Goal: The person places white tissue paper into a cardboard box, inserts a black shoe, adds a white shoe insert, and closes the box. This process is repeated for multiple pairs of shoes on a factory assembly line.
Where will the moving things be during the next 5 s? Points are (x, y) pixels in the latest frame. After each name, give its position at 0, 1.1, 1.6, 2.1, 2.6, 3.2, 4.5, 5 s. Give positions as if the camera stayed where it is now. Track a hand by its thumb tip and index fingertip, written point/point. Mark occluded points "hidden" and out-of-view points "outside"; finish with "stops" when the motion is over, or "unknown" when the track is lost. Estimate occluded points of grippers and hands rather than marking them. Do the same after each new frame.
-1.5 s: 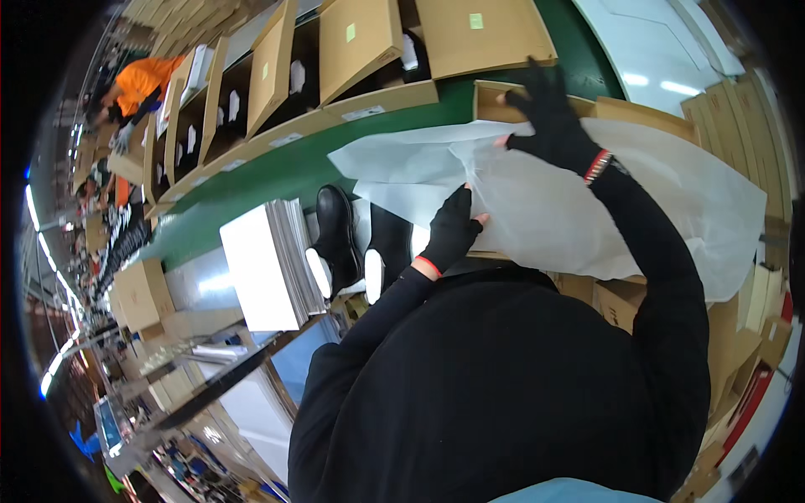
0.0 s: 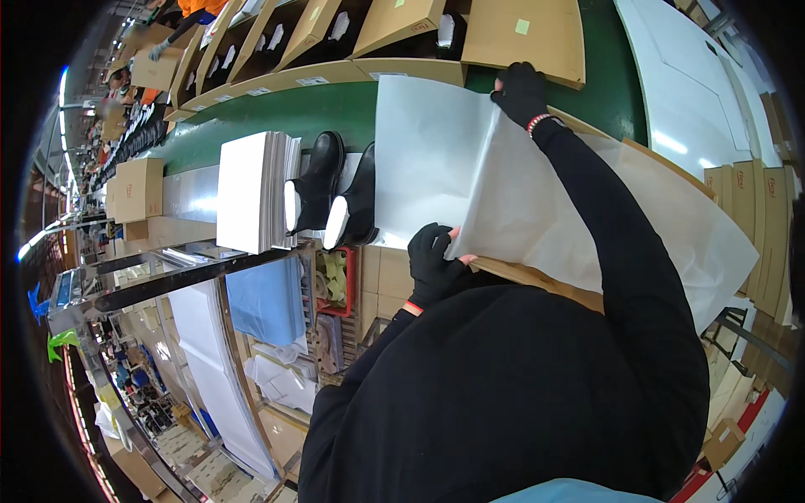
cardboard shoe box with hinged lid: (553, 201) (585, 233) stops
white tissue paper sheet: (547, 201) (569, 201) (558, 225) (558, 225) (611, 230) (616, 237) stops
black ankle boot: (316, 182) (316, 182) (277, 211) (554, 201) (547, 173) (528, 172) stops
crumpled white paper insert: hidden hidden hidden hidden hidden hidden (665, 413) (622, 320)
left hand: (473, 258)/(456, 227) (319, 231)/(289, 227) (207, 202)/(222, 193) (466, 208)/(455, 190) (482, 239)/(485, 208) (494, 242)/(497, 200) (630, 350)/(648, 319) (605, 359)/(649, 302)
right hand: (495, 97)/(503, 81) (540, 233)/(536, 168) (513, 178)/(507, 129) (582, 193)/(554, 197) (566, 171)/(545, 165) (617, 285)/(639, 271) (686, 410)/(686, 397) (620, 321)/(636, 288)

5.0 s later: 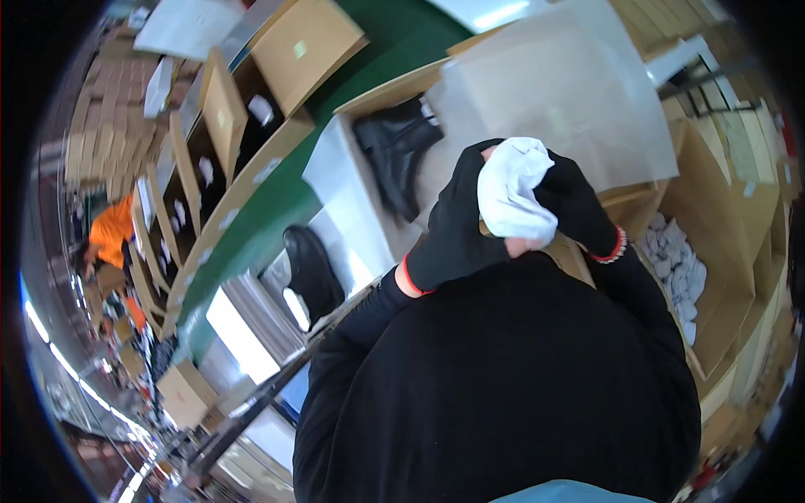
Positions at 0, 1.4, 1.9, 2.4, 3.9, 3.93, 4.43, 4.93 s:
white tissue paper sheet: (516, 107) (491, 123) (501, 133) (468, 122) (530, 129) stops
black ankle boot: (311, 277) (311, 277) (311, 277) (311, 277) (302, 276) (303, 278) (428, 189) (486, 188)
crumpled white paper insert: (516, 191) (397, 242) hidden hidden hidden hidden hidden hidden
flat white divider sheet: (241, 336) (241, 336) (241, 336) (260, 327) (383, 151) stops
left hand: (531, 240)/(513, 151) (385, 222)/(377, 210) (367, 250)/(366, 237) (242, 334)/(236, 347) (321, 294)/(295, 272) (317, 291)/(292, 270) (423, 199)/(400, 167) (464, 232)/(464, 209)
right hand: (520, 192)/(506, 150) (357, 204)/(320, 171) (482, 184)/(436, 132) (427, 245)/(391, 204) (559, 205)/(572, 149) (559, 204)/(572, 148) (559, 208)/(570, 149) (700, 212)/(712, 204)

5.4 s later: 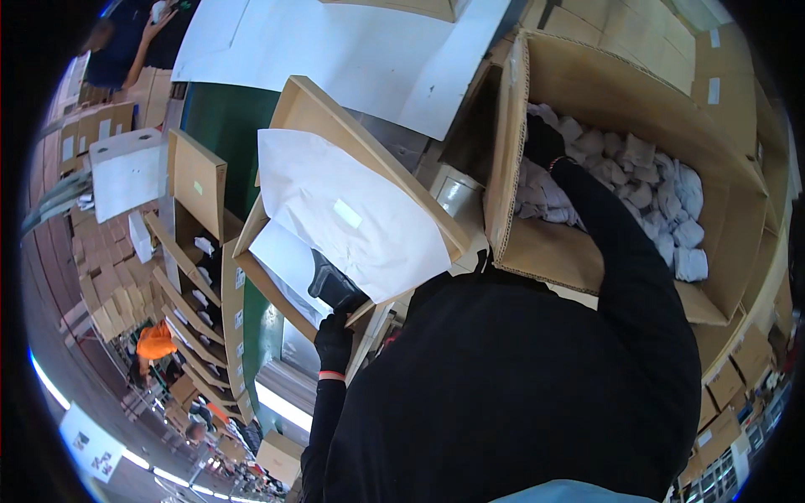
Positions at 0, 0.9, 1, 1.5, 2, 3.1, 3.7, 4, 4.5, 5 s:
cardboard shoe box with hinged lid: (327, 233) (322, 232) (322, 232) (322, 232) (322, 232) (321, 239) (347, 189) (377, 151) (363, 169) (340, 180)
white tissue paper sheet: (352, 214) (352, 214) (352, 214) (410, 168) (312, 267) (300, 279) (300, 279) hidden hidden hidden
crumpled white paper insert: hidden (329, 263) (300, 276) (302, 188) hidden hidden hidden hidden hidden hidden
left hand: (350, 329)/(347, 314) (333, 299)/(290, 247) (307, 290)/(272, 261) (301, 196)/(291, 185) (253, 300)/(244, 266) (335, 335)/(330, 327) (293, 298)/(294, 275) (267, 247)/(280, 223) (283, 223)/(291, 206) (264, 253)/(265, 225)
right hand: (515, 144)/(528, 118) (365, 282)/(344, 242) (360, 268)/(338, 233) (391, 147)/(382, 109) (271, 326)/(263, 309) (291, 176)/(264, 162) (361, 195)/(302, 160) (420, 208)/(422, 167) (449, 193)/(439, 184) (435, 222)/(427, 202)

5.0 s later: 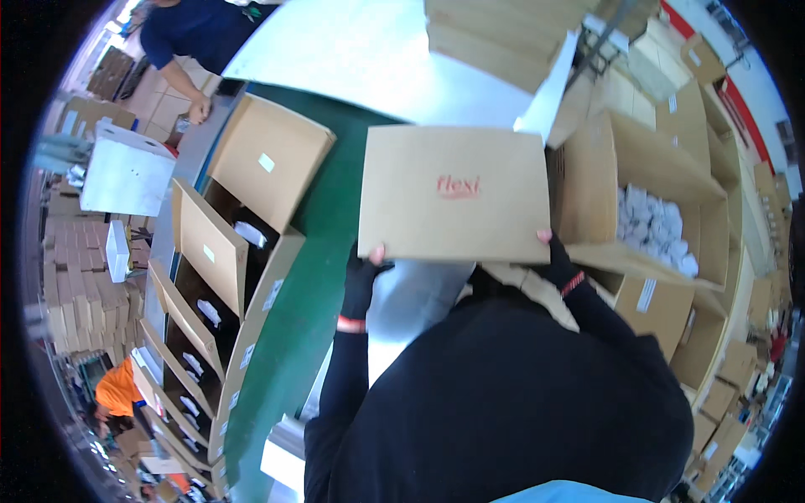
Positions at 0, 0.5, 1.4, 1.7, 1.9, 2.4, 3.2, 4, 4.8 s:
cardboard shoe box with hinged lid: (455, 194) outside hidden hidden hidden hidden hidden hidden hidden
cardboard shoe box with hinged lid: (258, 214) (258, 214) (267, 212) (335, 230) (375, 271) (380, 255) (380, 255) (386, 242) (408, 245)
black ankle boot: hidden hidden hidden (308, 292) (308, 292) (350, 318) (319, 403) stops
black ankle boot: hidden hidden hidden (338, 255) (338, 255) (395, 260) (314, 411) (333, 412) (333, 412)
left hand: (380, 244)/(368, 223) (353, 256)/(316, 207) (281, 268)/(270, 263) (367, 301)/(363, 297) (391, 332)/(381, 326) (330, 358)/(304, 348) (350, 475)/(346, 472) outside (342, 469)/(339, 453)
right hand: (543, 229)/(523, 222) (655, 1)/outside (527, 62)/(517, 44) (396, 229)/(375, 197) (394, 294)/(373, 251) (401, 266)/(392, 260) (309, 425)/(299, 417) (439, 304)/(409, 279) (352, 391)/(334, 378)

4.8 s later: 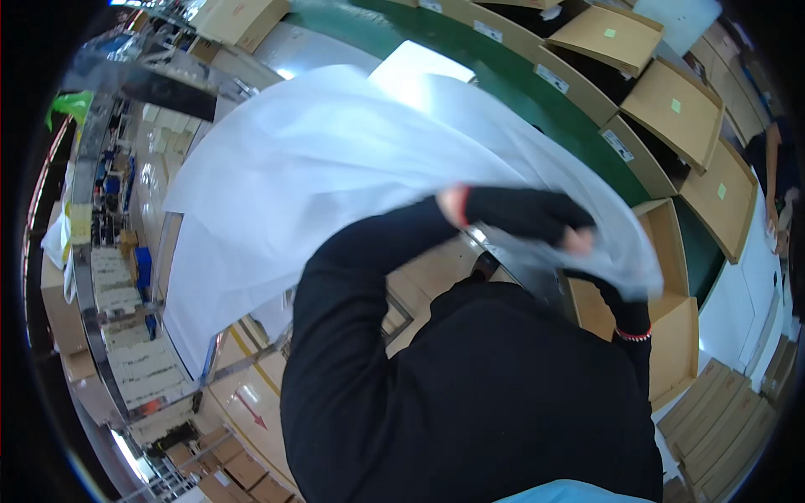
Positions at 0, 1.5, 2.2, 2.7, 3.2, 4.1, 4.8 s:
black ankle boot: (487, 150) (487, 150) (487, 150) (487, 150) (487, 150) (487, 150) (436, 128)
white tissue paper sheet: (390, 157) (615, 315) (628, 318) (627, 305) (633, 298) (619, 302) (620, 291)
left hand: (571, 249)/(575, 243) (618, 170)/(619, 166) (633, 199)/(649, 177) (600, 249)/(611, 217) (594, 269)/(605, 246) (536, 232)/(542, 218) (420, 85)/(422, 80)
right hand: (596, 262)/(598, 236) (632, 469)/(644, 468) (614, 478)/(619, 482) (645, 373)/(660, 377) (621, 279)/(646, 259) (585, 313)/(626, 280) (621, 284)/(651, 266)

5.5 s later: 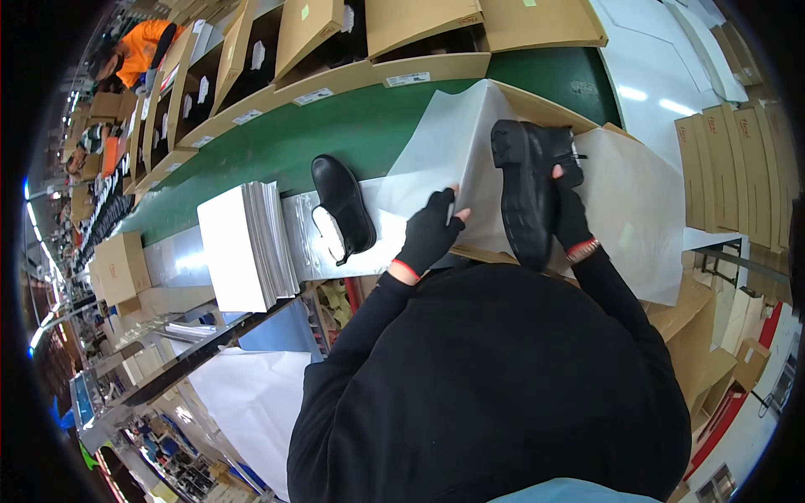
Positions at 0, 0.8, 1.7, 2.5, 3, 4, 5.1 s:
black ankle boot: (535, 182) (508, 163) stops
white tissue paper sheet: (579, 207) (602, 198) stops
crumpled white paper insert: hidden hidden hidden hidden hidden (633, 316) (501, 239)
left hand: (463, 213)/(453, 184) (465, 234)/(461, 207) (612, 307)/(620, 278) (622, 344)/(633, 317) (631, 356)/(638, 337) (615, 349)/(627, 325) (475, 273)/(428, 198)
right hand: (560, 169)/(537, 174) (528, 196)/(536, 182) (616, 337)/(630, 325) (613, 318)/(621, 305) (613, 318)/(618, 307) (643, 312)/(645, 305) (532, 255)/(526, 228)

